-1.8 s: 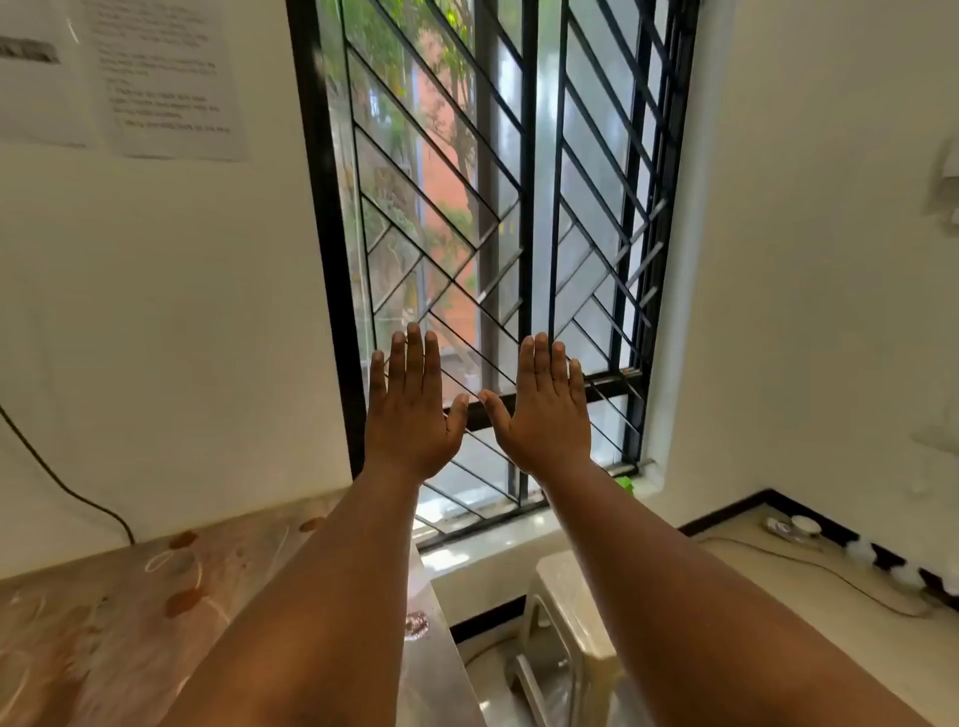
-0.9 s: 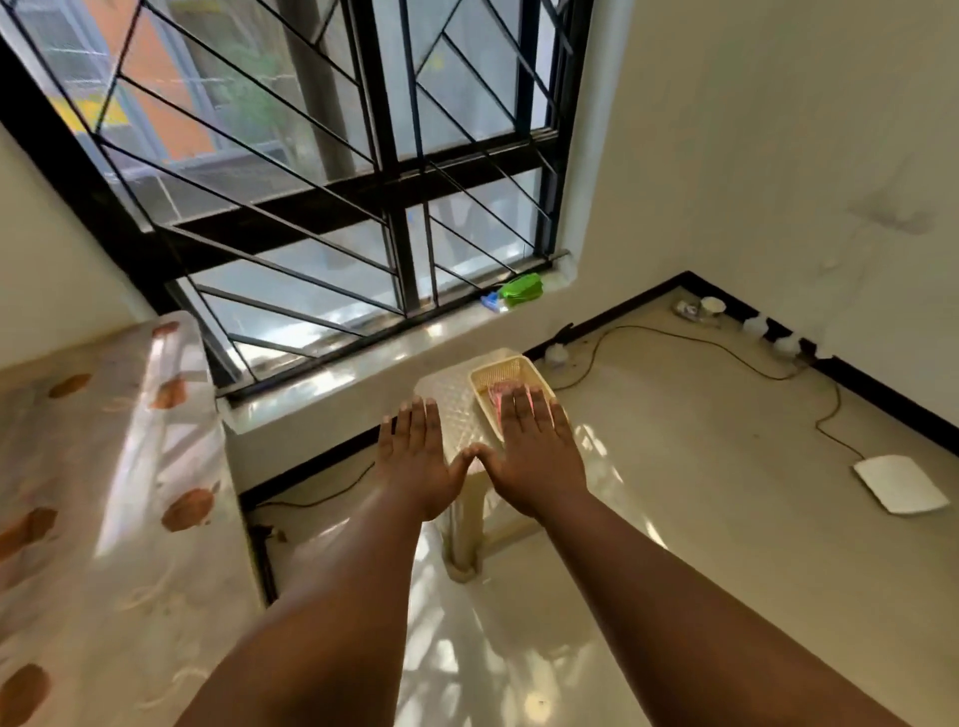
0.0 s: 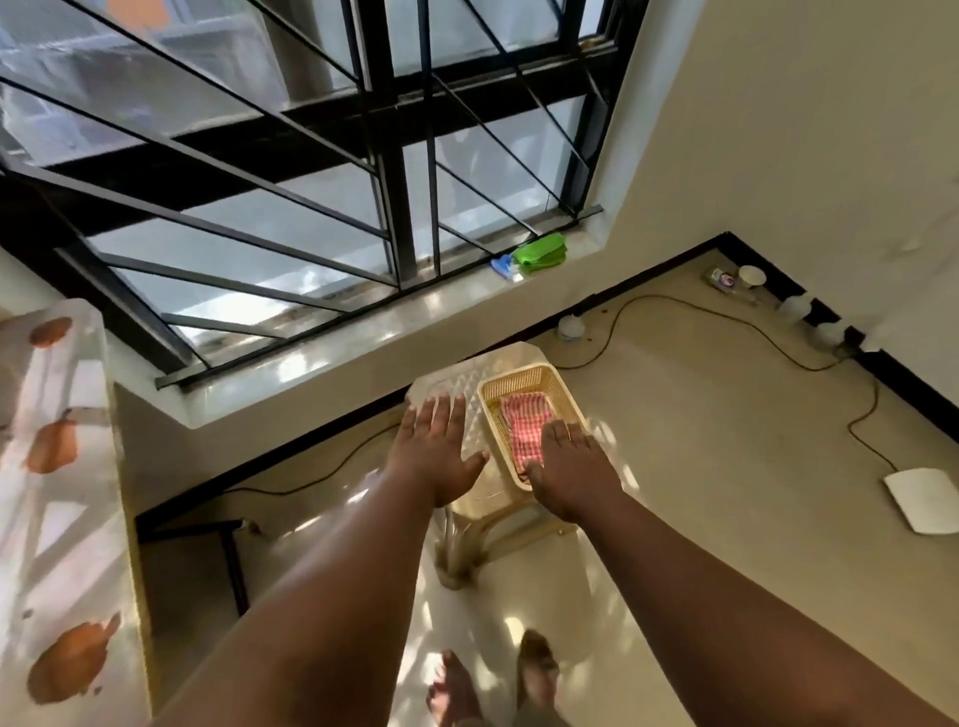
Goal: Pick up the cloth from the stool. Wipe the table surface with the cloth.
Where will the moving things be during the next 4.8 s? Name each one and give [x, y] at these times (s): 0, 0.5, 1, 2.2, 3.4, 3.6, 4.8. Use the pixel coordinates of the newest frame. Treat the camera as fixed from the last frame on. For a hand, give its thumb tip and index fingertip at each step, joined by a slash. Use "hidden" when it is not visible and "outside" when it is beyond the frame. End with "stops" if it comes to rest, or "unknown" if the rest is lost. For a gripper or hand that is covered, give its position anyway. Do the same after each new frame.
red and white checkered cloth: [529, 427] [529, 427] [531, 422] [499, 409] outside outside outside
left hand: [485, 445]/[460, 392] [492, 448]/[470, 403] [495, 445]/[475, 410] [450, 438]/[418, 396] outside outside outside
right hand: [531, 455]/[548, 415] [522, 445]/[530, 415] [511, 455]/[526, 416] [523, 420]/[507, 411] outside outside outside

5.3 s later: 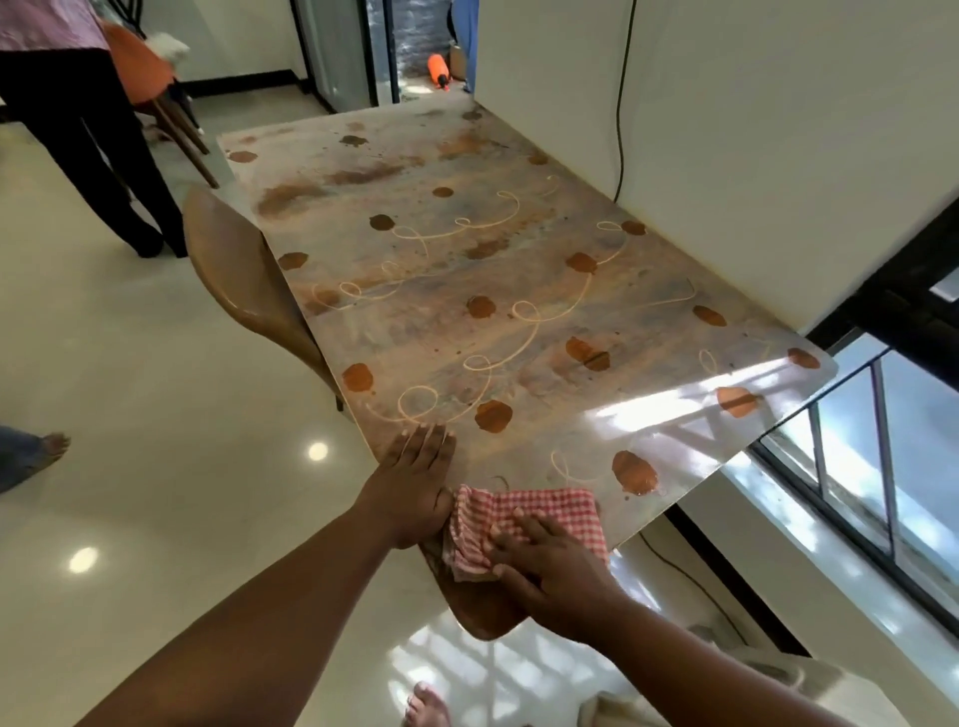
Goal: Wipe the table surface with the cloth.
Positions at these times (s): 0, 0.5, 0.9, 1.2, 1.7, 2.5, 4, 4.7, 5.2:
red and white checkered cloth: [524, 532] [600, 514] [641, 487] [632, 491] [673, 455] [661, 484] [691, 470] [782, 385] [823, 369]
left hand: [455, 478]/[451, 427] [476, 480]/[475, 428] [481, 483]/[481, 431] [526, 467]/[519, 421] [592, 412]/[596, 368] [594, 408]/[592, 369] [596, 414]/[595, 375] [654, 393]/[655, 357] [693, 363]/[689, 330]
right hand: [500, 566]/[481, 544] [556, 519]/[554, 495] [612, 508]/[592, 481] [613, 527]/[582, 506] [656, 484]/[626, 469] [647, 524]/[619, 507] [678, 509]/[648, 487] [755, 402]/[736, 388] [798, 384]/[780, 375]

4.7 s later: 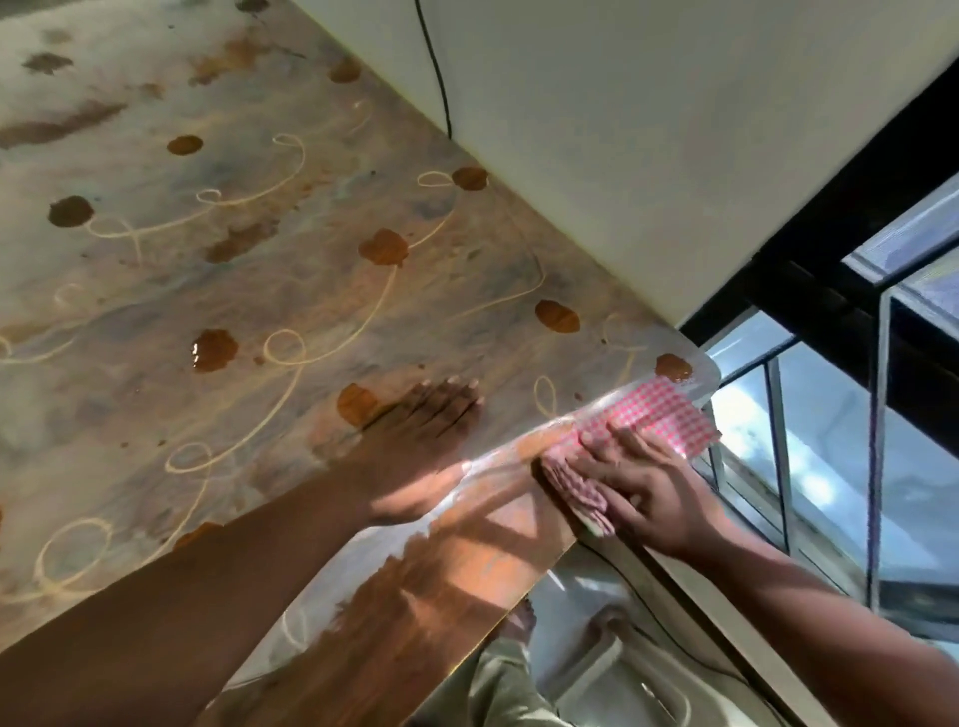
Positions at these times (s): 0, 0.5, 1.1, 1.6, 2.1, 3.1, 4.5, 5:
red and white checkered cloth: [629, 447] [695, 400] [703, 362] [665, 363] [652, 331] [620, 308] [509, 402] [436, 405]
left hand: [463, 463]/[471, 401] [515, 414]/[518, 354] [527, 385]/[528, 333] [526, 383]/[527, 333] [529, 386]/[530, 331] [524, 340]/[515, 287] [415, 383]/[412, 333] [316, 434]/[310, 376]
right hand: [590, 478]/[572, 449] [661, 425]/[640, 409] [667, 371]/[649, 351] [627, 380]/[607, 359] [605, 329]/[605, 297] [559, 294]/[586, 264] [459, 452]/[450, 416] [374, 434]/[366, 386]

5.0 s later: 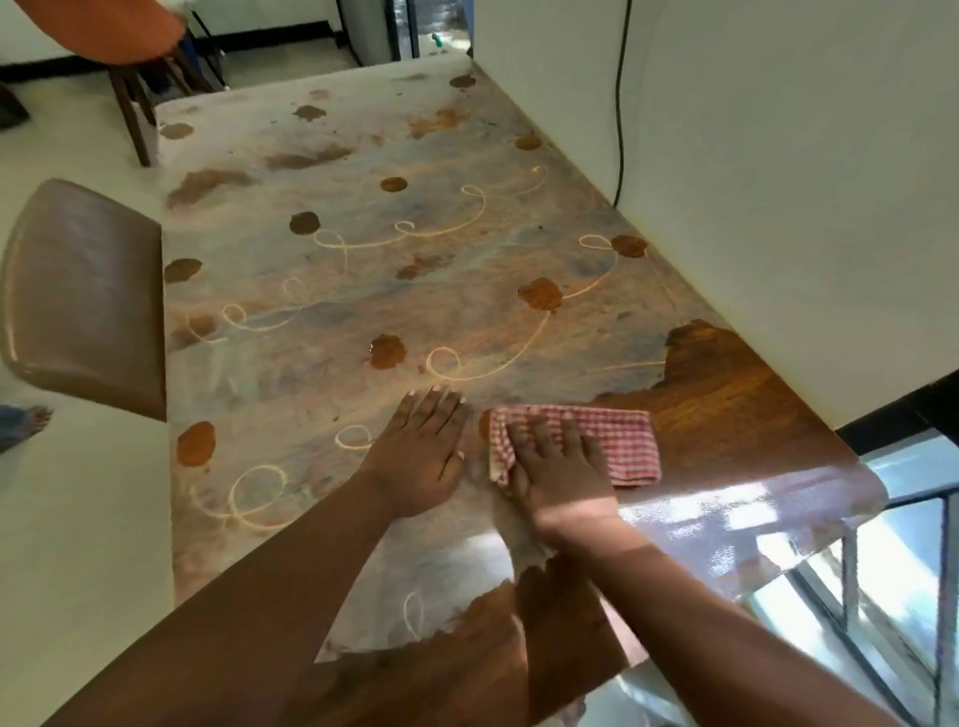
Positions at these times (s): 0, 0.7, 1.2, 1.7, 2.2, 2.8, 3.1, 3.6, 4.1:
red and white checkered cloth: [574, 447] [515, 537] [422, 545] [370, 524] [362, 530] [261, 575] [270, 690] [235, 634] [231, 547]
left hand: [463, 444]/[466, 393] [402, 458]/[424, 404] [315, 496]/[333, 435] [258, 524]/[256, 464] [192, 560]/[195, 493] [152, 557]/[187, 492] [154, 555]/[193, 499] [160, 552]/[199, 493] [131, 540]/[174, 484]
right hand: [512, 459]/[511, 413] [453, 582]/[445, 531] [351, 590]/[355, 521] [298, 561]/[303, 499] [285, 578]/[282, 514] [185, 634]/[189, 561] outside/[205, 725] [159, 717]/[173, 644] [162, 601]/[166, 534]

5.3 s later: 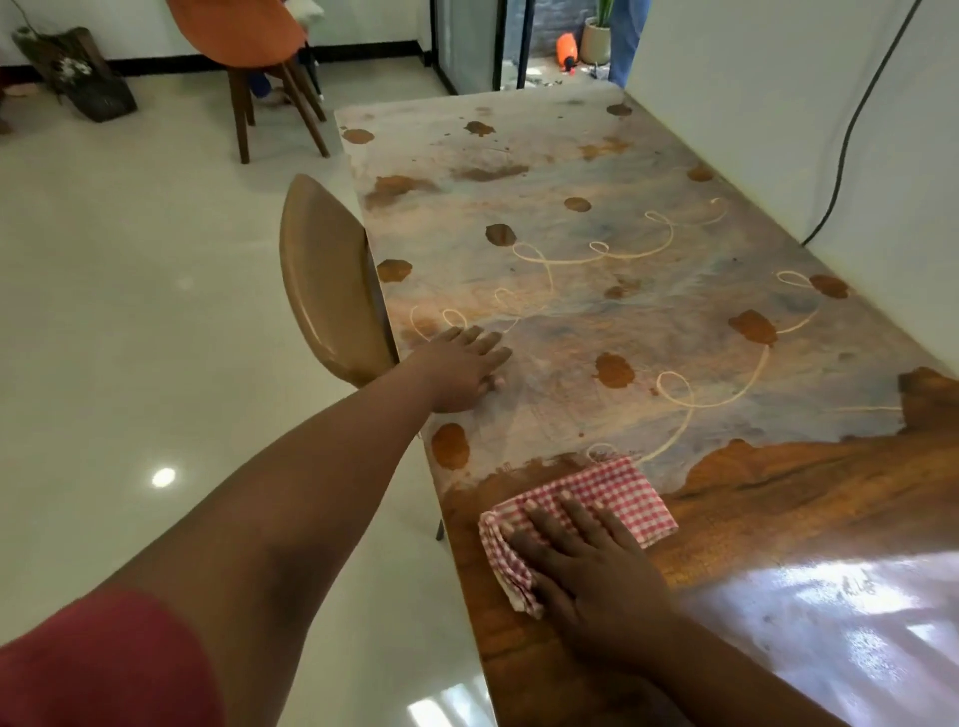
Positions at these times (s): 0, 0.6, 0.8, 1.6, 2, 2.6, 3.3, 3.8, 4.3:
red and white checkered cloth: [575, 526] [541, 520] [606, 489] [664, 468] [696, 427] [792, 418] [882, 406] [931, 431] [931, 400]
left hand: [500, 376]/[508, 341] [491, 386]/[514, 355] [493, 385]/[516, 353] [581, 375]/[577, 338] [585, 367]/[566, 328] [586, 362]/[565, 326] [588, 358]/[564, 326] [590, 360]/[567, 324] [715, 332]/[675, 309]
right hand: [533, 572]/[507, 525] [491, 567]/[474, 513] [559, 519]/[543, 469] [625, 503]/[599, 460] [657, 459]/[632, 415] [762, 452]/[727, 414] [832, 423]/[811, 387] [883, 448]/[863, 408] [881, 422]/[862, 386]

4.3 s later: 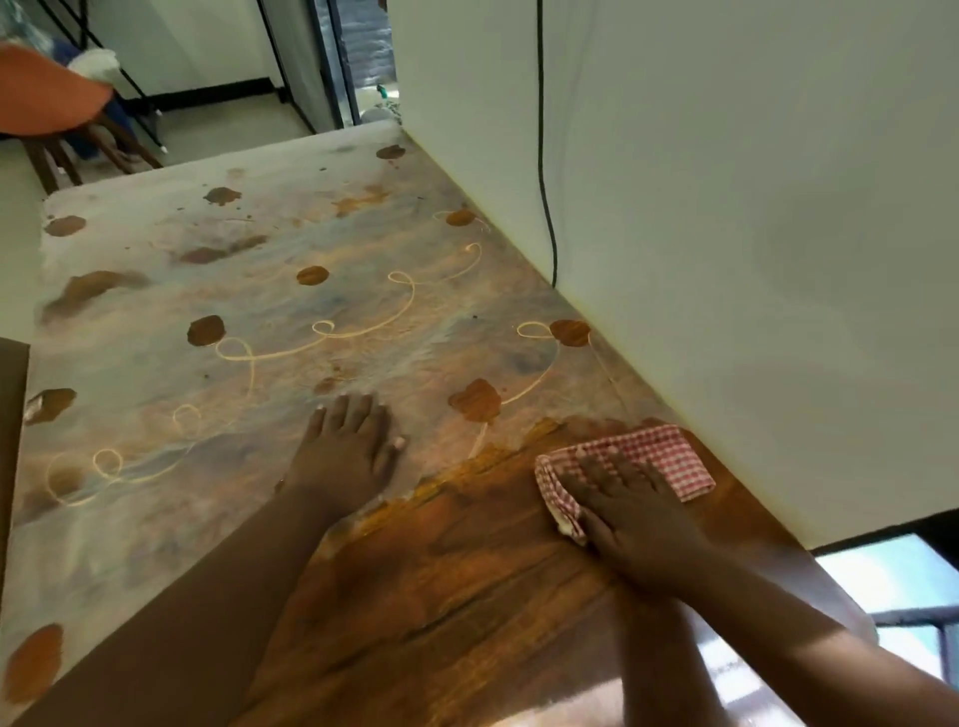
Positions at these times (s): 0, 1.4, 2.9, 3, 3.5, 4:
red and white checkered cloth: [623, 477] [622, 408] [597, 384] [616, 389] [606, 377] [570, 405]
left hand: [399, 433]/[380, 400] [426, 396]/[411, 378] [424, 397]/[410, 374] stops
right hand: [581, 510]/[561, 469] [566, 405]/[577, 366] [542, 391]/[559, 352] [569, 392]/[583, 356] [564, 386]/[559, 354] [541, 443]/[515, 404]

